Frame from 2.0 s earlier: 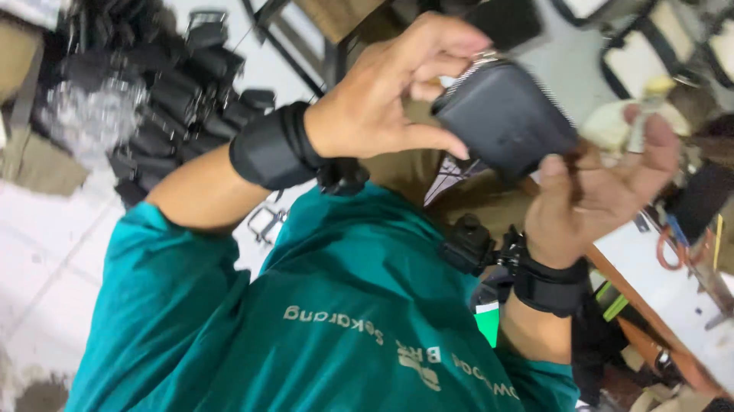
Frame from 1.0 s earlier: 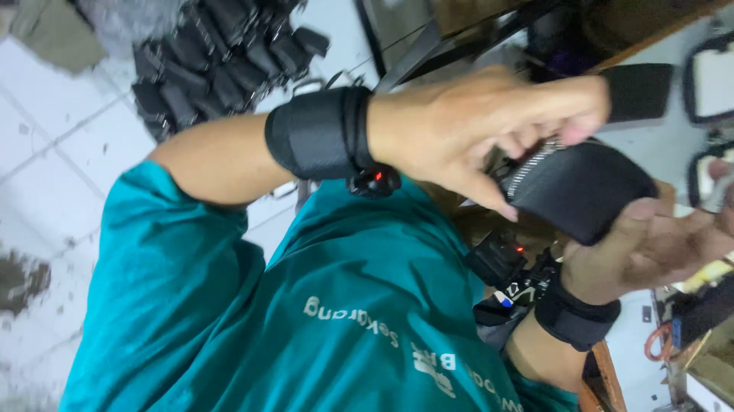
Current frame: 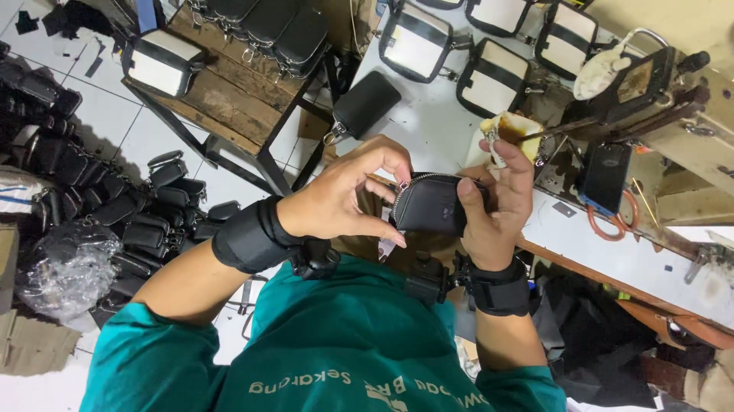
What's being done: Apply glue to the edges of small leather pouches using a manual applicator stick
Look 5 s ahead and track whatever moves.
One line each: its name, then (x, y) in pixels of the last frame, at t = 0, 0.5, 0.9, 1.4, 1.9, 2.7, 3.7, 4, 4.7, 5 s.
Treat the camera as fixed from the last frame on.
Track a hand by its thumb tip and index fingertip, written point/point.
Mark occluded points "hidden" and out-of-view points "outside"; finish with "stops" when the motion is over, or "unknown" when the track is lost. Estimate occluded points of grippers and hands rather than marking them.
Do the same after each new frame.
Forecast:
black zippered leather pouch with white lining: (437, 205) (437, 208) (437, 208) (442, 192) (428, 198) (399, 145) (387, 155) (410, 149) (412, 151) (407, 161)
white glue applicator stick: (494, 147) (495, 148) (499, 148) (515, 148) (513, 152) (442, 117) (440, 123) (494, 121) (498, 116) (487, 119)
left hand: (400, 247)/(411, 175) (400, 241)/(409, 188) (405, 233)/(397, 199) (405, 221)/(395, 191) (388, 157)/(413, 169) (402, 168)/(396, 97) (382, 185)/(385, 118) (372, 165)/(377, 94) (365, 129)/(364, 110) (345, 127)/(349, 130)
right hand: (465, 180)/(503, 147) (461, 183)/(503, 147) (468, 176)/(509, 148) (488, 165)/(520, 146) (477, 174)/(519, 152) (386, 185)/(442, 126) (402, 179)/(441, 134) (460, 152)/(499, 117) (468, 147)/(513, 116) (460, 149)/(503, 118)

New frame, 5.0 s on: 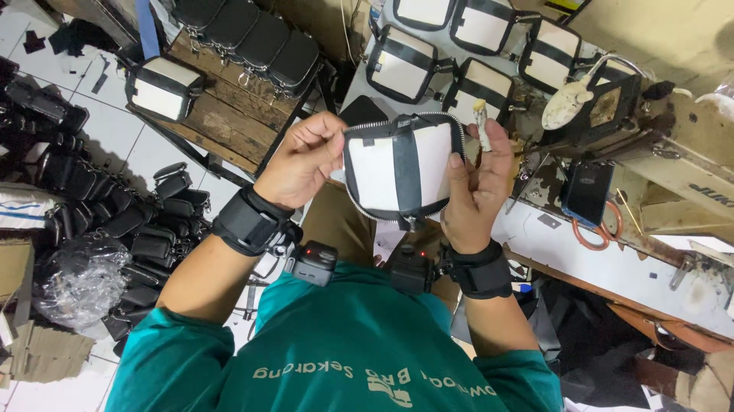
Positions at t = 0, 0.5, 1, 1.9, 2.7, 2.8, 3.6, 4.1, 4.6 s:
black zippered leather pouch with white lining: (405, 167) (421, 146) (411, 151) (390, 154) (382, 132) (382, 132) (384, 146) (411, 162) (407, 169)
white glue applicator stick: (482, 126) (511, 122) (501, 118) (493, 117) (480, 129) (475, 129) (476, 121) (473, 120) (466, 122)
left hand: (345, 136)/(349, 139) (374, 181)/(369, 189) (352, 148)/(358, 150) (344, 136)/(344, 141) (330, 135)/(329, 142) (327, 135)/(329, 140) (346, 142)/(347, 143) (377, 150)/(388, 131) (381, 144)/(378, 157)
right hand: (456, 155)/(497, 124) (482, 148)/(530, 126) (468, 148)/(516, 122) (486, 140)/(504, 112) (445, 159)/(489, 128) (446, 162)/(484, 127) (425, 159)/(480, 120) (413, 173)/(483, 118) (415, 182)/(482, 119)

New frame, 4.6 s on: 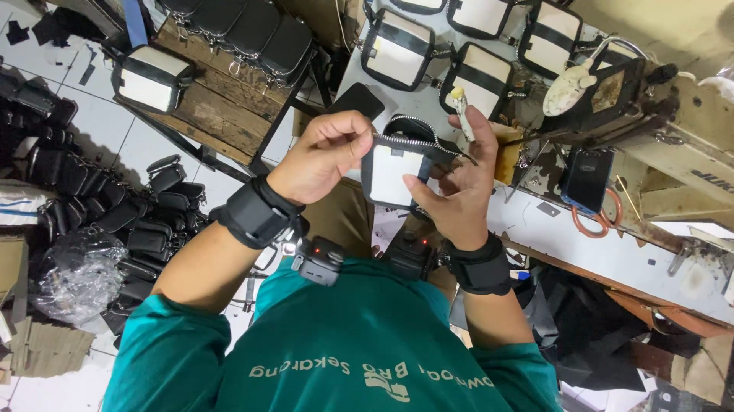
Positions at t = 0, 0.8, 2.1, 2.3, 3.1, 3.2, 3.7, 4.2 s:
black zippered leather pouch with white lining: (401, 164) (399, 163) (393, 155) (376, 148) (374, 151) (378, 151) (371, 157) (367, 159)
white glue applicator stick: (462, 114) (453, 118) (438, 121) (474, 135) (507, 162) (504, 161) (496, 159) (510, 168)
left hand: (374, 139)/(371, 152) (370, 133)/(379, 141) (375, 126)/(387, 128) (357, 124)/(365, 129) (351, 155)/(347, 149) (354, 155)/(348, 153) (346, 163)/(340, 163) (345, 170)/(338, 163)
right hand: (410, 177)/(478, 110) (403, 181)/(464, 116) (383, 177)/(440, 122) (437, 172)/(481, 130) (516, 162)/(512, 149) (509, 159)/(510, 145) (498, 154)/(500, 148) (522, 163)/(520, 151)

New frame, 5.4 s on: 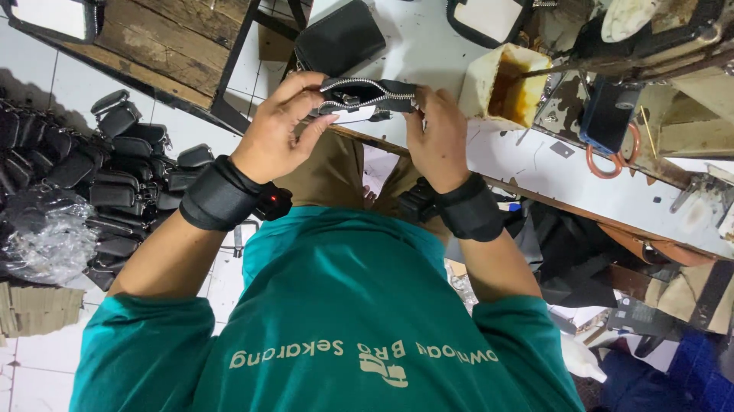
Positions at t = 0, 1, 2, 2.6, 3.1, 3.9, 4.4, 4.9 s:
black zippered leather pouch with white lining: (365, 100) (365, 103) (364, 101) (364, 100) (364, 98) (303, 45) (330, 67) (360, 72)
white glue applicator stick: (413, 104) (384, 118) hidden (383, 119) (386, 117) (520, 89) (527, 84) (557, 98)
left hand: (332, 116)/(327, 101) (332, 116)/(333, 97) (331, 116)/(330, 99) (330, 114)/(329, 99) (330, 112)/(329, 97) (257, 24)/(278, 24) (286, 1)/(321, 22) outside/(349, 17)
right hand: (410, 109)/(410, 93) (392, 118)/(386, 111) (407, 110)/(400, 106) (391, 122)/(389, 112) (395, 115)/(393, 119) (531, 89)/(533, 77) (537, 77)/(542, 69) (574, 90)/(575, 69)

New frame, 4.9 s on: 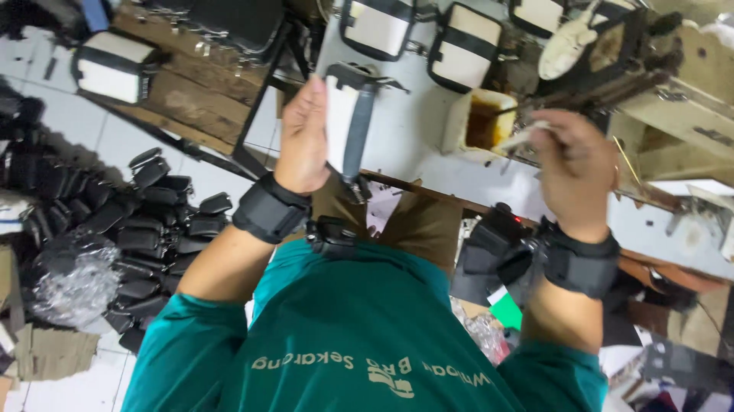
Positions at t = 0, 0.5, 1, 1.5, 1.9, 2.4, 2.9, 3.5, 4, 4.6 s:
black zippered leather pouch with white lining: (350, 126) (359, 126) (377, 130) (379, 131) (376, 136) (373, 134) (378, 136) (384, 140) (379, 142) (376, 158)
white glue applicator stick: (520, 137) (513, 119) (448, 158) (369, 187) (387, 171) (379, 179) (366, 192) (370, 179) (374, 184) (459, 185)
left hand: (312, 77)/(339, 88) (328, 74)/(357, 93) (348, 77)/(369, 103) (350, 81)/(362, 111) (364, 87)/(381, 118) (363, 91)/(378, 126) (353, 88)/(371, 120) (359, 95)/(371, 126) (375, 106)/(386, 141) (375, 133)/(394, 161)
right hand: (532, 130)/(529, 114) (528, 115)/(530, 104) (458, 156)/(466, 141) (384, 187)/(371, 174) (403, 172)/(400, 173) (398, 184)/(392, 185) (388, 192)/(366, 190) (394, 185)/(373, 184) (399, 190)/(382, 189) (479, 179)/(486, 170)

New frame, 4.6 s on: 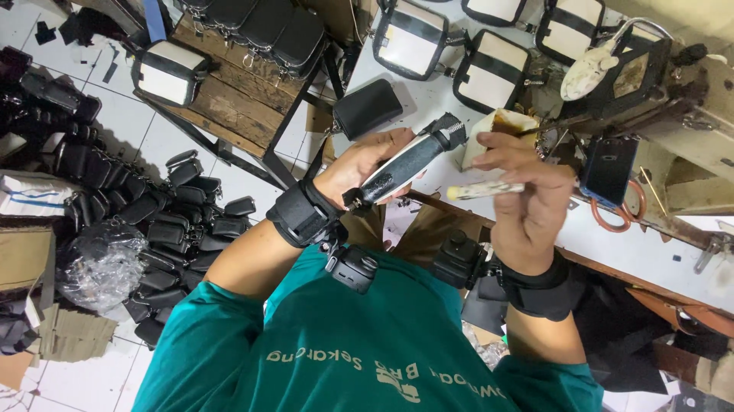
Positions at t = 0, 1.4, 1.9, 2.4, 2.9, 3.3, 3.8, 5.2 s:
black zippered leather pouch with white lining: (404, 164) (366, 131) (378, 151) (381, 153) (380, 157) (387, 159) stops
white glue applicator stick: (484, 190) (528, 148) (514, 147) (526, 153) (520, 176) (435, 164) hidden hidden
left hand: (406, 140)/(420, 168) (364, 153)/(355, 134) (367, 165)/(366, 143) (372, 163)/(368, 146) (373, 165)/(367, 149) (378, 169)/(369, 151) stops
right hand: (504, 185)/(511, 177) (544, 151)/(553, 144) (515, 145)/(519, 140) (536, 147)/(536, 142) (535, 166)/(534, 157) (443, 170)/(436, 153) (437, 174)/(418, 152) (417, 155)/(408, 152)

